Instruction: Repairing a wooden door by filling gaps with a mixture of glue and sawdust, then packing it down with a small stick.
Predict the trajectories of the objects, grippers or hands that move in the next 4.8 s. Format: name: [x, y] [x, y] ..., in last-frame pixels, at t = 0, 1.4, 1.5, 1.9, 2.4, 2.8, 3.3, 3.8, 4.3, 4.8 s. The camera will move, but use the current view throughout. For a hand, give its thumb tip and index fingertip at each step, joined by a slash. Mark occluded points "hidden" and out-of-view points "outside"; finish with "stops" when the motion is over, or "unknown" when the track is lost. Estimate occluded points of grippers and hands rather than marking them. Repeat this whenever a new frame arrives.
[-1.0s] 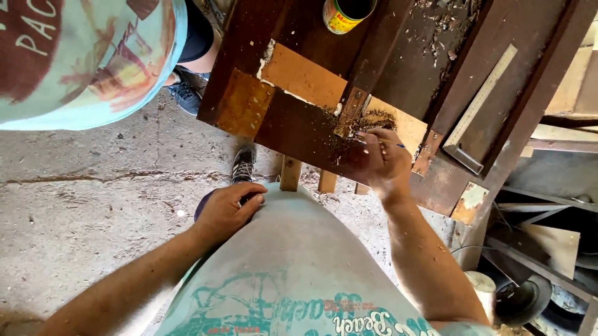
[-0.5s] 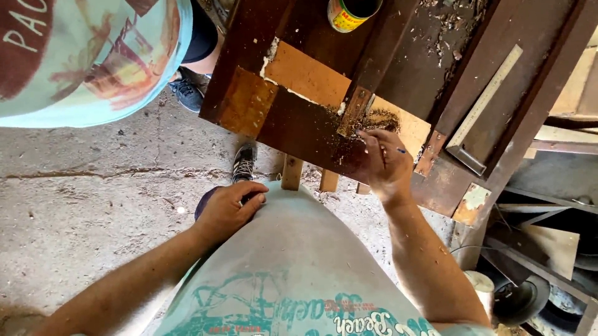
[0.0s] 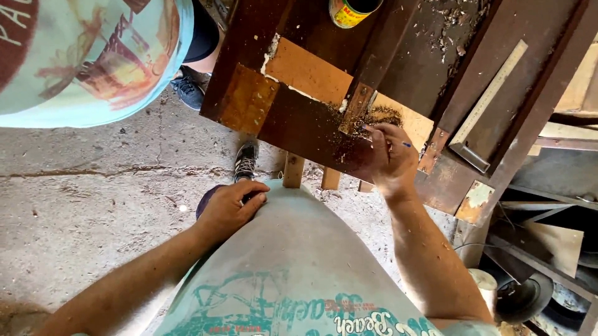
clear ballpoint pen with blue ends: [386, 135] [382, 132] [383, 131] [414, 148] [404, 169] [404, 169] [406, 170] [405, 171] [410, 169] [411, 169]
left hand: [261, 194]/[269, 188] [261, 194]/[269, 187] [261, 193]/[269, 187] [295, 184]/[299, 170] [363, 170]/[369, 115] [365, 182]/[371, 126] [366, 183]/[372, 131] [368, 177]/[376, 126] [369, 180]/[376, 120] [372, 176]/[382, 121]
right hand: [378, 131]/[372, 131] [375, 126]/[371, 127] [375, 126]/[371, 127] [406, 143]/[393, 146] [403, 163]/[390, 167] [401, 164]/[388, 167] [403, 165]/[390, 168] [403, 166]/[390, 168] [410, 165]/[396, 168] [410, 165]/[396, 168]

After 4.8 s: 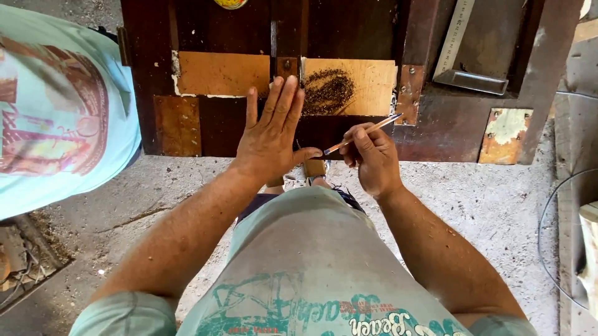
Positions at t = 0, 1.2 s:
left hand: [324, 155]/[304, 92] [321, 157]/[320, 131]

